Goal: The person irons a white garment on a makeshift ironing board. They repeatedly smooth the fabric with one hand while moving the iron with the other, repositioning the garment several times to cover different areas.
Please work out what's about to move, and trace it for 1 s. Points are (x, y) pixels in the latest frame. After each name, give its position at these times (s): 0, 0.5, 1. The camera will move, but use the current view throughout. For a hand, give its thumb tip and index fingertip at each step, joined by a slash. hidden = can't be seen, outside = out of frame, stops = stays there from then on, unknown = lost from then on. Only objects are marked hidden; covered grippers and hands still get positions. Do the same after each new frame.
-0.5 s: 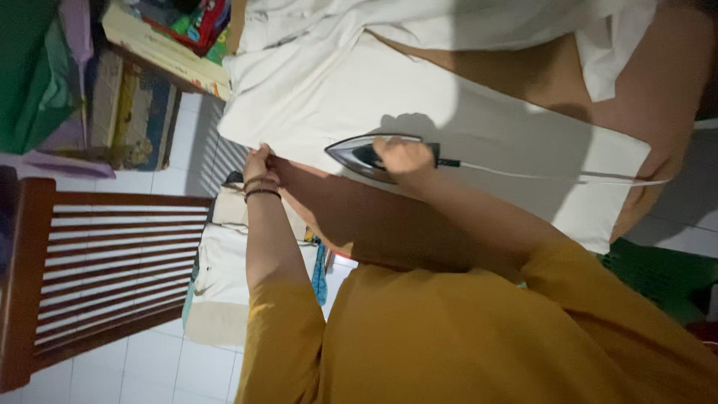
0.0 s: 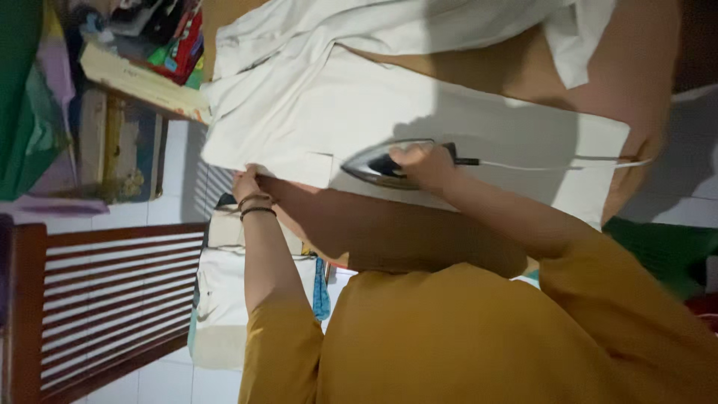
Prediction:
black and silver clothes iron: (395, 165) (445, 183) (513, 150)
left hand: (251, 163)/(251, 167) (258, 153)/(240, 161) (388, 144)/(375, 115)
right hand: (399, 152)/(398, 147) (460, 181)/(451, 178) (537, 150)/(536, 151)

